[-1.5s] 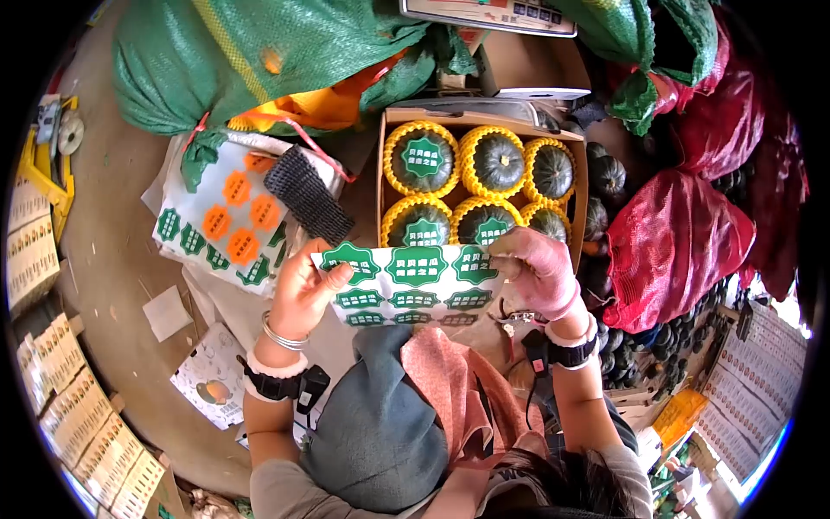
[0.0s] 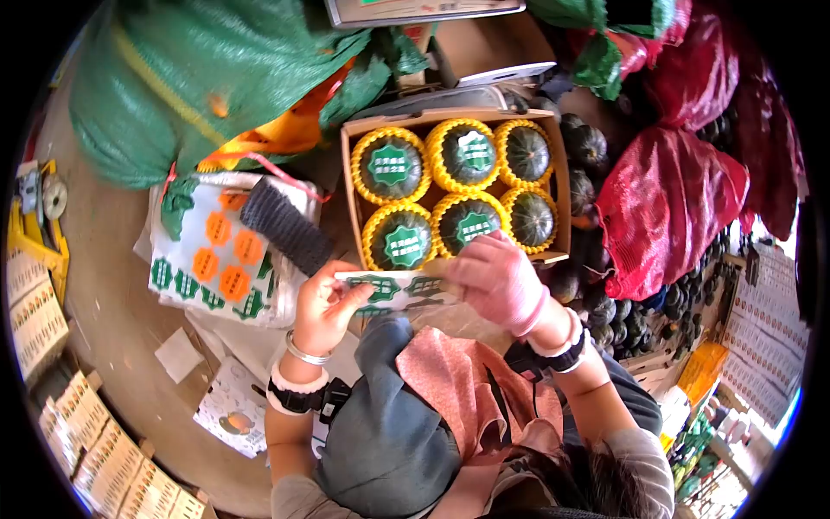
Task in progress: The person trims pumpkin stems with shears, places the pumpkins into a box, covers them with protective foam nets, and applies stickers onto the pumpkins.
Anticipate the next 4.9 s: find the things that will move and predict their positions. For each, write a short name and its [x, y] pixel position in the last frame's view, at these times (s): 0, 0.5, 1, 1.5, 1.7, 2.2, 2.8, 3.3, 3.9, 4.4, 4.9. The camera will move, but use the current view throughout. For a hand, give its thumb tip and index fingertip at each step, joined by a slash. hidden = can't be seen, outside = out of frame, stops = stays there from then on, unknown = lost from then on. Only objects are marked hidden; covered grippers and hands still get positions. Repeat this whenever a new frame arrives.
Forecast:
white sheet of green stickers: [396, 291] [415, 303] [413, 304] [378, 294] [399, 282] [215, 250] stops
green sticker: [425, 285] [539, 165] [527, 153] stops
green sticker: [370, 288] [362, 282] [361, 286] [359, 287] [354, 294] [545, 227] [540, 222] stops
left hand: [369, 288]/[362, 277] [358, 280]/[358, 274] [357, 285]/[355, 279] [346, 281]/[348, 279] [314, 280]/[325, 279] [146, 296]/[134, 306] [377, 223]/[365, 188] [431, 193]/[426, 120] [422, 190]/[416, 137] [434, 201]/[429, 120] [439, 221]/[420, 154]
right hand: [452, 286]/[438, 271] [545, 161]/[553, 131] [519, 149]/[534, 130] [380, 290]/[368, 268] [394, 328]/[381, 320] [546, 228]/[562, 199] [540, 228]/[555, 214] [459, 185]/[462, 117] [435, 171]/[431, 129] [450, 183]/[467, 120] [523, 100]/[524, 86]

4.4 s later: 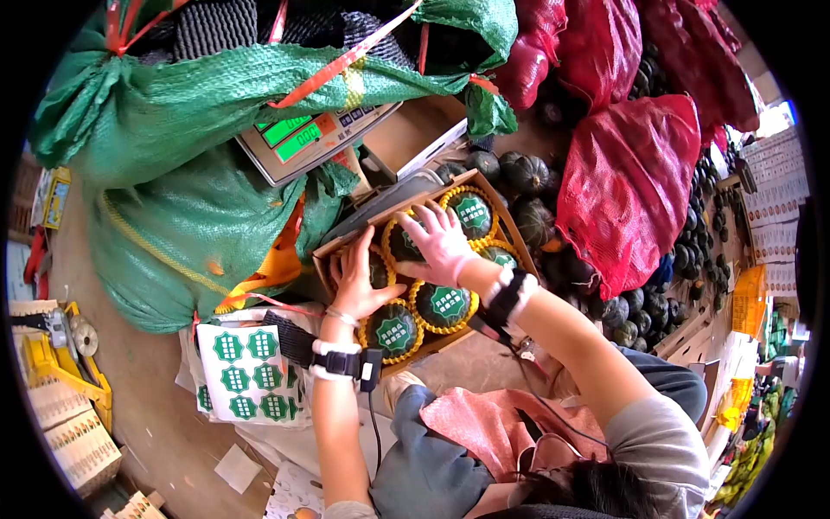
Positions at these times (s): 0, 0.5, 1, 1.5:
left hand: [401, 290]/[371, 229] [404, 306]/[371, 259] [356, 362]/[314, 338] [371, 361]/[316, 322]
right hand: [406, 272]/[400, 216] [447, 171]/[445, 156] [444, 157]/[438, 152] [473, 149]/[458, 120]

